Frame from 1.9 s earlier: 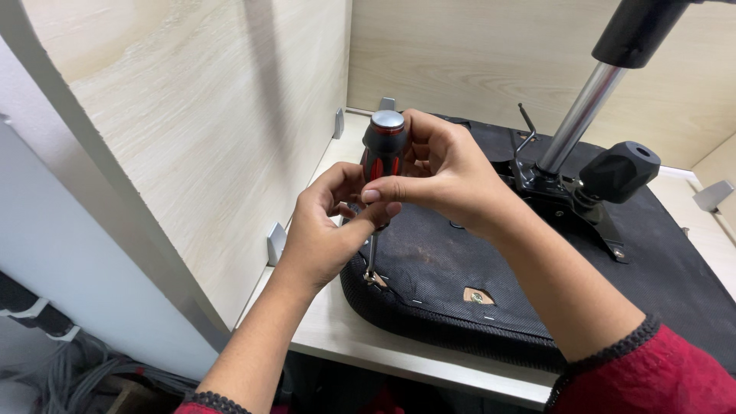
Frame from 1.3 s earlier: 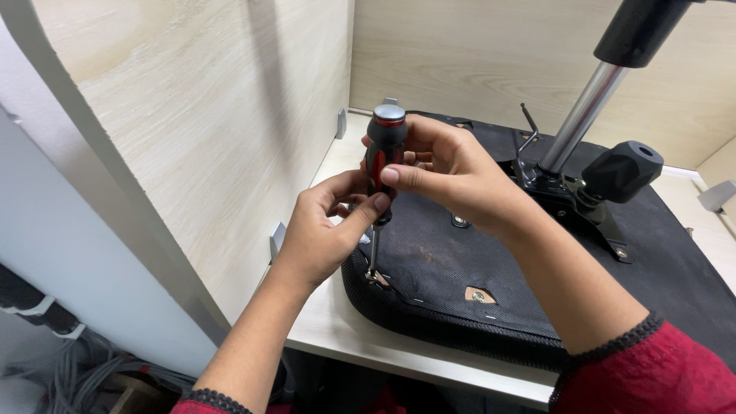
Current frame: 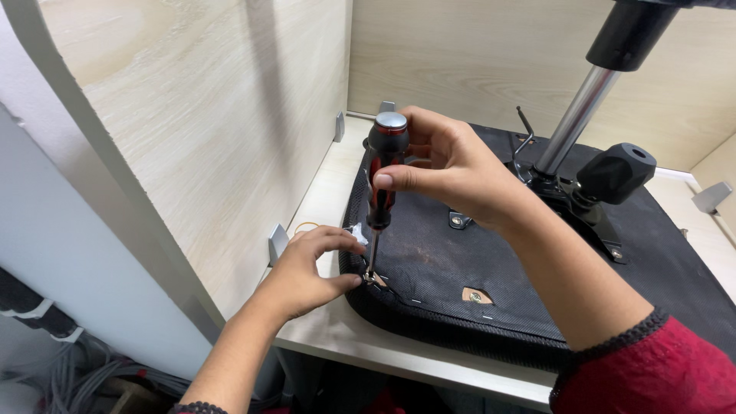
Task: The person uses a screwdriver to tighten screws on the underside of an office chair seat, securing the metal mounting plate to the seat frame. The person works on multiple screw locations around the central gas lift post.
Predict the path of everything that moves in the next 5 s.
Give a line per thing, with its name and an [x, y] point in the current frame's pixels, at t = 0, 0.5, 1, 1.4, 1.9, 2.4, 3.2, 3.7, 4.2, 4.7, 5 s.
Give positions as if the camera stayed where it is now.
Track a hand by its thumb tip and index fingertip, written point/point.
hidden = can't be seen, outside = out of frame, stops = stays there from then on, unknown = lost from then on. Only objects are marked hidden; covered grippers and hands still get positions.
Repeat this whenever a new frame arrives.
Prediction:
red and black screwdriver: [383, 184] [392, 179] [388, 182] [394, 183] [396, 187] [391, 188] [391, 183] [392, 190] [393, 191] [403, 189] [397, 185]
left hand: [359, 283]/[364, 253] [369, 284]/[368, 267] [369, 282]/[367, 268] [352, 249]/[372, 237] [406, 211]/[394, 167] [399, 199]/[394, 169] [411, 194]/[399, 177] [419, 215]/[403, 183] [412, 213]/[398, 188] [408, 208]/[407, 189] [409, 204]/[403, 187]
right hand: [378, 183]/[375, 145] [377, 170]/[390, 127] [387, 155]/[375, 114] [384, 172]/[405, 124] [381, 174]/[387, 129] [389, 160]/[380, 130] [404, 149]/[379, 115] [387, 163]/[413, 137] [378, 164]/[415, 136] [378, 162]/[415, 141] [405, 170]/[384, 137]

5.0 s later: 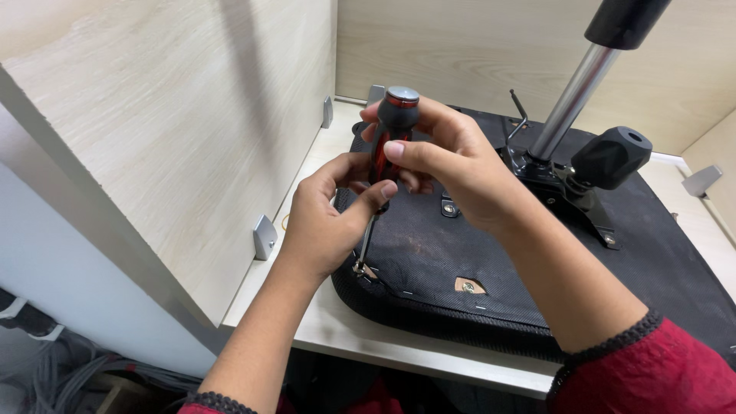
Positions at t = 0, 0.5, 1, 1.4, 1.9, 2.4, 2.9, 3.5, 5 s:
red and black screwdriver: [385, 168] [380, 168] [376, 168] [382, 166] [399, 163] [394, 183] [455, 211] [394, 186] [401, 180]
silver screw: hidden hidden hidden hidden hidden hidden [734, 207] hidden [657, 232]
left hand: [398, 188]/[392, 170] [387, 186]/[388, 168] [373, 183]/[387, 175] [386, 194]/[393, 186] [384, 219]/[381, 187] [402, 237]/[375, 223] [463, 226]/[436, 232] [405, 197]/[378, 211] [406, 195]/[383, 196]
right hand: [393, 151]/[371, 115] [375, 158]/[371, 124] [363, 167]/[380, 140] [352, 167]/[384, 132] [374, 145]/[398, 126] [374, 167]/[400, 171] [500, 185]/[489, 189] [725, 181]/[709, 184] [649, 243]/[644, 235]

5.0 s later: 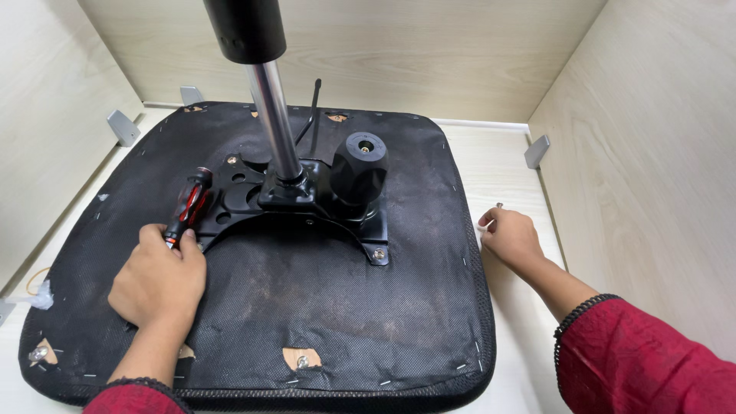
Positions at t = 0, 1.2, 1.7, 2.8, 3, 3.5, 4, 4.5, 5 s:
red and black screwdriver: [184, 219] [188, 196] [260, 165] [361, 148] [363, 147] [344, 145] [334, 154] [323, 151] [329, 163]
silver screw: [482, 229] [455, 179] [456, 168] [440, 154] [435, 160] [432, 167] [422, 176] stops
left hand: [189, 237]/[164, 241] [212, 214]/[182, 212] [284, 173]/[262, 170] [402, 170]/[367, 156] [399, 167]/[370, 149] [385, 171]/[349, 161] [375, 193]/[333, 185] [356, 156]/[335, 168] [359, 173]/[327, 192]
right hand: [487, 235]/[486, 227] [455, 178]/[450, 167] [450, 173]/[451, 164] [440, 158]/[435, 154] [437, 163]/[430, 159] [434, 170]/[426, 164] [423, 174]/[414, 173] [420, 177]/[411, 166] [420, 172]/[407, 173]

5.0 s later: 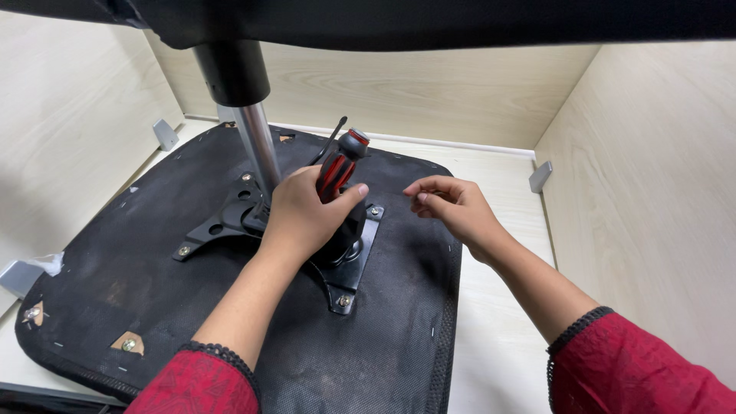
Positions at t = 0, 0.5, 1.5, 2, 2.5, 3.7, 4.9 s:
red and black screwdriver: [332, 182] [344, 185] [382, 222] [366, 224] [372, 220] [388, 212] [347, 116]
black office chair: [276, 236] [283, 239] [245, 239] [250, 239] [270, 230] [283, 224] [283, 224]
silver screw: [415, 198] [415, 193] hidden hidden hidden [367, 171] [390, 145]
left hand: [360, 193]/[329, 208] [375, 183]/[346, 198] [154, 305]/[55, 322] [198, 300]/[118, 294] [214, 288]/[144, 272] [367, 202]/[338, 157] [351, 98]/[334, 83]
right hand: [420, 195]/[408, 195] [416, 174]/[397, 188] [362, 168]/[367, 183] [339, 186]/[336, 193] [353, 177]/[342, 183] [382, 159]/[359, 158] [397, 143]/[392, 134]

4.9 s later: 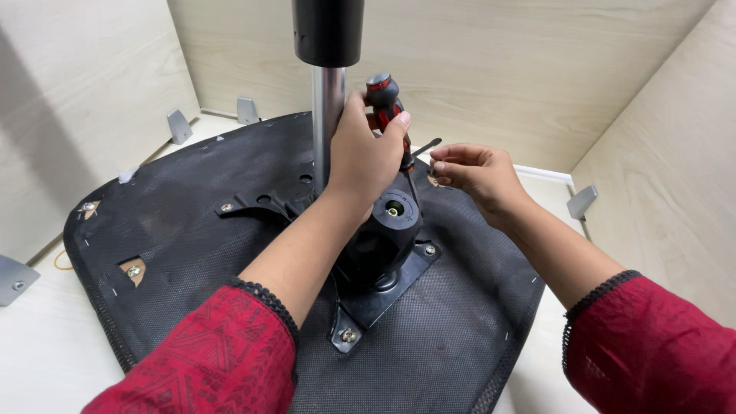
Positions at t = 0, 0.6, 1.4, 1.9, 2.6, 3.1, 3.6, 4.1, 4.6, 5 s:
red and black screwdriver: [397, 136] [398, 130] [399, 158] [391, 139] [396, 125] [397, 125] [400, 126] [407, 130] stops
silver screw: [432, 168] [440, 178] [476, 210] [440, 177] [436, 182] stops
left hand: [404, 117]/[385, 101] [412, 127]/[392, 95] [412, 168]/[404, 130] [406, 145]/[393, 114] [410, 130]/[395, 96] [413, 131]/[398, 106] [414, 131]/[399, 106] [423, 136]/[408, 107] stops
right hand: [441, 166]/[435, 156] [446, 176]/[442, 168] [481, 203]/[474, 196] [450, 177]/[438, 167] [442, 182]/[438, 175] stops

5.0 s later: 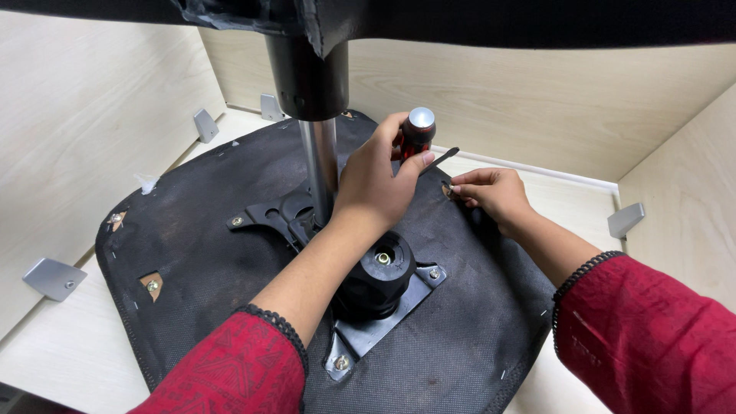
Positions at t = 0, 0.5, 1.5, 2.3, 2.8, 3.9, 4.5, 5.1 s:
red and black screwdriver: [415, 145] [416, 145] [421, 150] [443, 166] [455, 175] [536, 134] stops
left hand: [430, 153]/[416, 121] [433, 154]/[418, 123] [436, 163]/[427, 127] [460, 178]/[453, 153] [461, 188]/[456, 161] [425, 178]/[429, 168] stops
right hand: [457, 189]/[454, 183] [457, 189]/[452, 184] [470, 189]/[464, 180] [497, 179]/[488, 171] [475, 203]/[461, 154] [573, 103]/[575, 98] [568, 110]/[568, 106] [565, 109]/[567, 103]

